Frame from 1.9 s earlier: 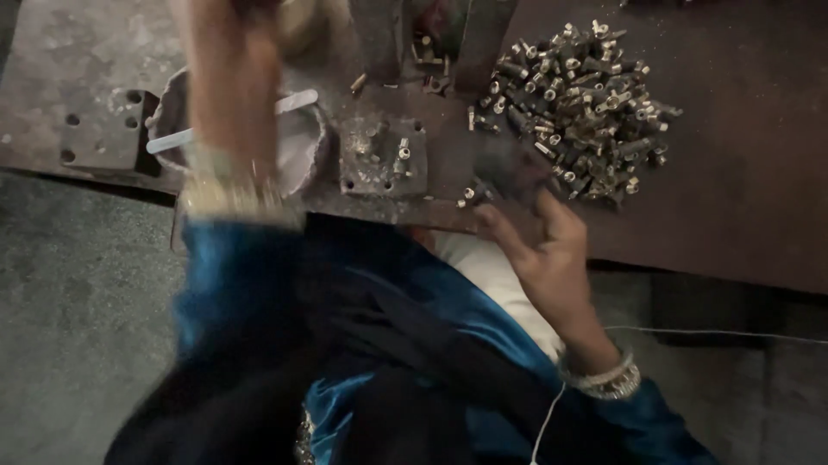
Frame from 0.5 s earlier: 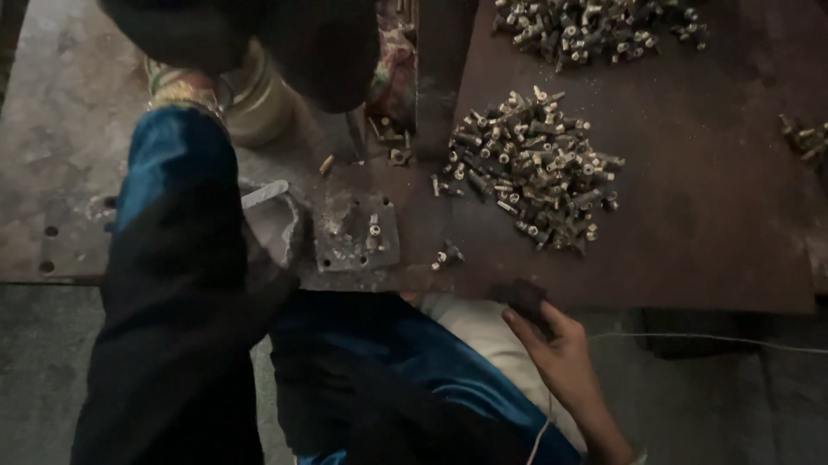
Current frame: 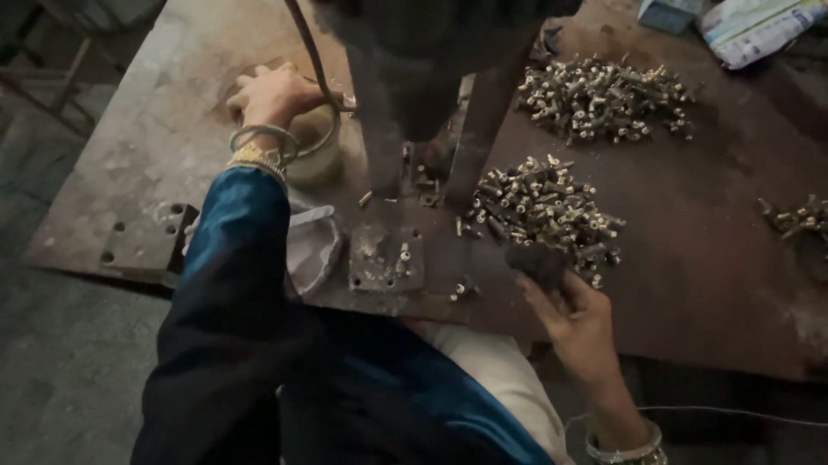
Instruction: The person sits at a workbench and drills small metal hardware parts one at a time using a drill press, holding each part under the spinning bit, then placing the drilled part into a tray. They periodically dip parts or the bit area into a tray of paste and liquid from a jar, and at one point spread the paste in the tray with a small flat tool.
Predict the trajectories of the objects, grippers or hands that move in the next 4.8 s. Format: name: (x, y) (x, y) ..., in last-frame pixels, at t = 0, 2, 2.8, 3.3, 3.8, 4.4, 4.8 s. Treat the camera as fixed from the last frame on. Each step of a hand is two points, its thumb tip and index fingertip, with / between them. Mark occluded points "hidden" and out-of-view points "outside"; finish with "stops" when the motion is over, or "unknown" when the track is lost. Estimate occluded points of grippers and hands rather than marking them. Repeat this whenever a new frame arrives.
dark cloth pad: (537, 264) (517, 280) (418, 212) (435, 162) (417, 170) (422, 169) (426, 152)
small flanged metal fitting: hidden (253, 36) (390, 214) (423, 156) (396, 170) (402, 173) (407, 158)
small brass pin: hidden hidden hidden hidden hidden (432, 254) (413, 217)
left hand: (345, 94)/(289, 74) (262, 72)/(275, 39) (377, 220)/(365, 197) (412, 214)/(401, 189) (483, 245)/(480, 221) (415, 284)/(435, 249) (425, 269)/(430, 254)
right hand: (526, 288)/(528, 270) (512, 303)/(514, 283) (406, 233)/(404, 204) (421, 177)/(416, 167) (406, 187)/(419, 172) (415, 176)/(399, 167) (418, 170)/(403, 159)

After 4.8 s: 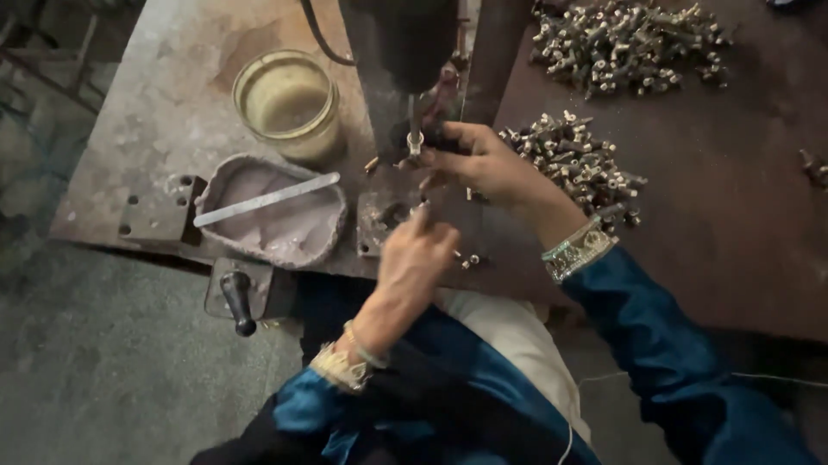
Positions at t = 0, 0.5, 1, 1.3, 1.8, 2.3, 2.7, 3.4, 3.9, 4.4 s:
dark cloth pad: (433, 138) (434, 157) (430, 152) (438, 164) (439, 160) (436, 162) (437, 153) (440, 169) (446, 189) (434, 213)
small flanged metal fitting: (414, 145) (420, 151) (418, 157) (423, 157) (421, 151) (416, 155) (417, 147) (421, 163) (431, 186) (236, 57)
small flanged metal fitting: (392, 213) (392, 213) (392, 213) (392, 213) (392, 213) (392, 225) (391, 235) (371, 154) (388, 185) (398, 204)
small brass pin: (423, 203) (392, 219) (360, 237) (339, 248) (396, 244) hidden hidden hidden hidden hidden
left hand: (437, 255)/(442, 240) (322, 270)/(335, 245) (305, 252)/(308, 251) (328, 261)/(334, 252) (399, 261)/(393, 244) (380, 233)/(377, 217) (377, 239)/(370, 217) (346, 177)/(326, 140) (370, 214)/(376, 185) (296, 129)/(273, 93)
right hand: (426, 159)/(409, 146) (419, 166)/(410, 152) (427, 168)/(422, 156) (427, 167)/(420, 154) (425, 170)/(415, 157) (422, 168)/(411, 157) (423, 165)/(412, 154) (429, 178)/(419, 166) (435, 203)/(427, 188) (431, 232)/(433, 216)

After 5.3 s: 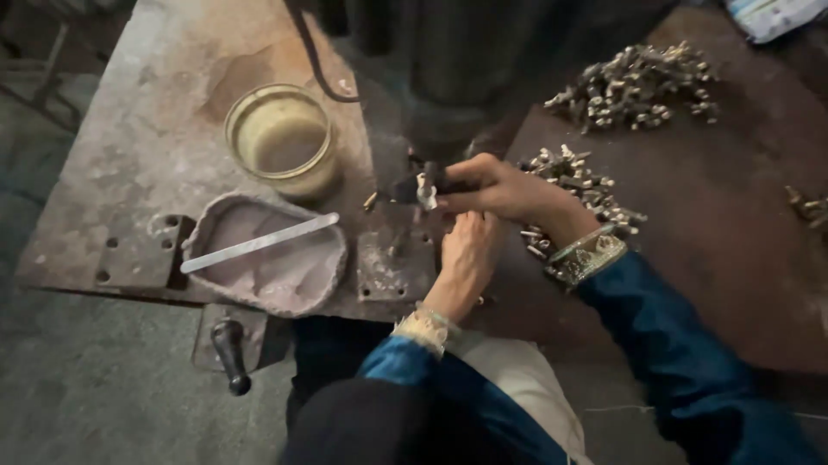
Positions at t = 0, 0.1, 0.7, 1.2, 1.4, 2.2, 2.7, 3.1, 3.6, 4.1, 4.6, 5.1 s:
dark cloth pad: (420, 187) (426, 187) (448, 183) (447, 179) (446, 195) (456, 194) (455, 183) (451, 194) (447, 188) (454, 186) (454, 189) (464, 208)
small flanged metal fitting: (426, 191) (428, 191) (431, 188) (432, 182) (431, 198) (441, 179) (441, 179) (437, 188) (434, 180) (438, 178) (438, 181) (462, 211)
small flanged metal fitting: hidden hidden hidden hidden hidden hidden hidden hidden hidden hidden (376, 249) (410, 189)
small brass pin: hidden hidden hidden hidden hidden (473, 293) (387, 288) (322, 284) (389, 288) hidden hidden hidden
left hand: (489, 236)/(491, 227) (500, 230)/(500, 225) (498, 251)/(506, 231) (458, 295)/(464, 266) (430, 289)/(447, 259) (460, 295)/(462, 275) (297, 277)/(302, 274) (316, 281)/(319, 273) (382, 303)/(377, 290) (401, 250)/(384, 242) (383, 257)/(371, 236) (393, 230)/(380, 184)
right hand: (442, 205)/(430, 200) (444, 208)/(427, 199) (445, 201)/(427, 193) (443, 193)/(425, 186) (445, 196)/(432, 188) (440, 196)/(428, 187) (446, 196)/(437, 184) (438, 199)/(429, 184) (439, 199)/(429, 187) (441, 194)/(432, 185) (441, 197)/(431, 186) (449, 210)/(438, 197)

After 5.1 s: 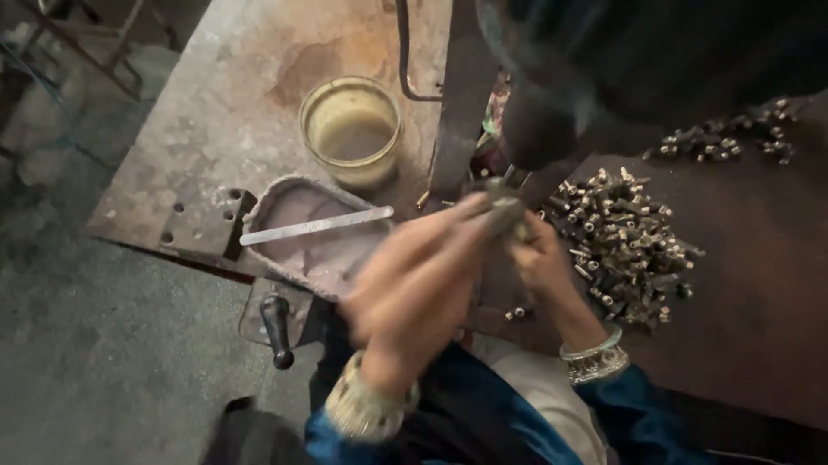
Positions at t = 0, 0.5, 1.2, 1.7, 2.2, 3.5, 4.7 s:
flat metal spreading strip: (317, 226) (317, 226) (294, 243) (247, 239) (285, 263) (286, 264) (270, 250)
dark cloth pad: (520, 226) (493, 278) (422, 243) (397, 220) (395, 221) (395, 224) (391, 231)
small flanged metal fitting: (498, 204) (462, 258) hidden hidden hidden hidden hidden
left hand: (472, 242)/(472, 197) (448, 249)/(446, 228) (275, 259)/(293, 237) (249, 260)/(263, 230) (285, 278)/(310, 256) (286, 284)/(308, 260) (242, 244)/(258, 248)
right hand: (504, 227)/(494, 212) (477, 292)/(473, 266) (401, 294)/(414, 255) (355, 303)/(401, 239) (357, 302)/(399, 237) (354, 302)/(392, 222) (357, 306)/(385, 220)

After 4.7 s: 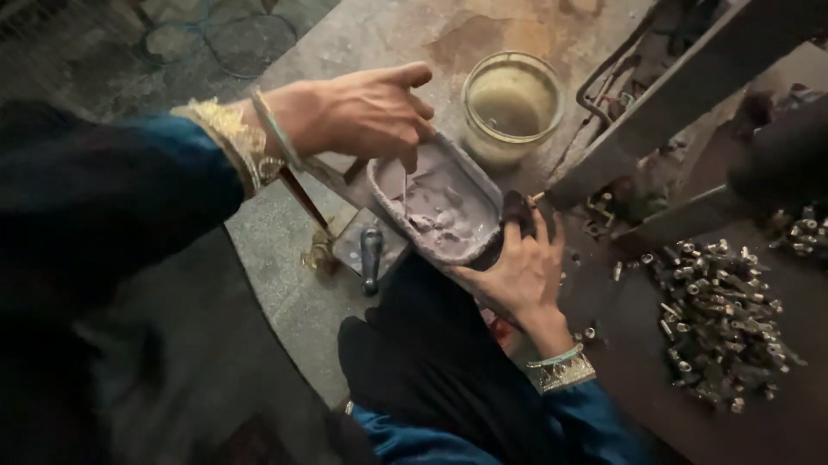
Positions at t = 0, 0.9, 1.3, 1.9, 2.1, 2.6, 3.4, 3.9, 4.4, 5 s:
flat metal spreading strip: (405, 174) (404, 167) (403, 212) (416, 208) (401, 194) (403, 221) (404, 161) (387, 203) (387, 177) (382, 201)
left hand: (383, 156)/(393, 167) (394, 185)/(416, 167) (386, 217)/(415, 198) (406, 222)/(432, 204) (388, 186)/(412, 188) (387, 221)/(422, 216) (393, 179)/(418, 164) (377, 215)/(406, 202) (387, 191)/(405, 167) (383, 216)/(399, 198)

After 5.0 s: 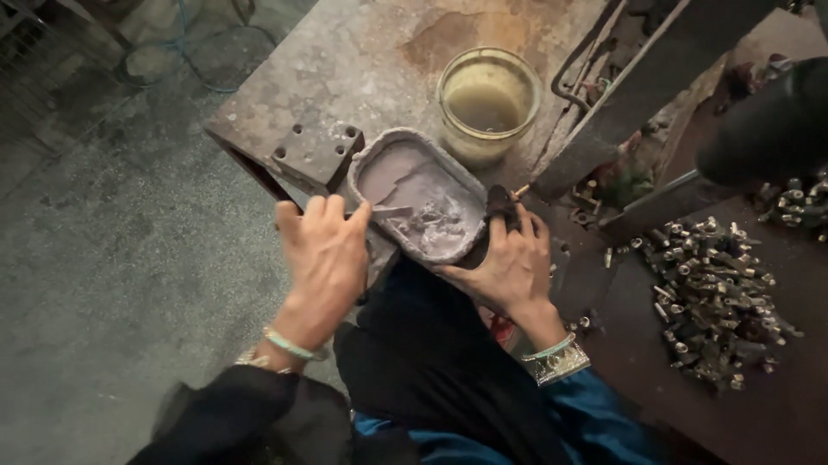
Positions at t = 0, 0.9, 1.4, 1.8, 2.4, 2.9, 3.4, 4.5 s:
flat metal spreading strip: (360, 213) (401, 191) (398, 177) (388, 227) (386, 225) (406, 178) (387, 234) (433, 193)
dark cloth pad: (501, 204) (502, 206) (500, 204) (500, 204) (499, 205) (496, 206) (499, 209) (570, 273)
left hand: (362, 228)/(377, 208) (393, 203)/(414, 188) (384, 190)/(407, 177) (368, 237)/(399, 223) (365, 237)/(400, 226) (391, 184)/(421, 177) (360, 242)/(400, 229) (517, 284)/(532, 250)
right hand: (439, 269)/(498, 198) (434, 269)/(498, 197) (435, 270)/(498, 198) (433, 271)/(496, 202) (433, 269)/(496, 201) (432, 269)/(493, 202) (435, 271)/(495, 208) (559, 290)/(564, 266)

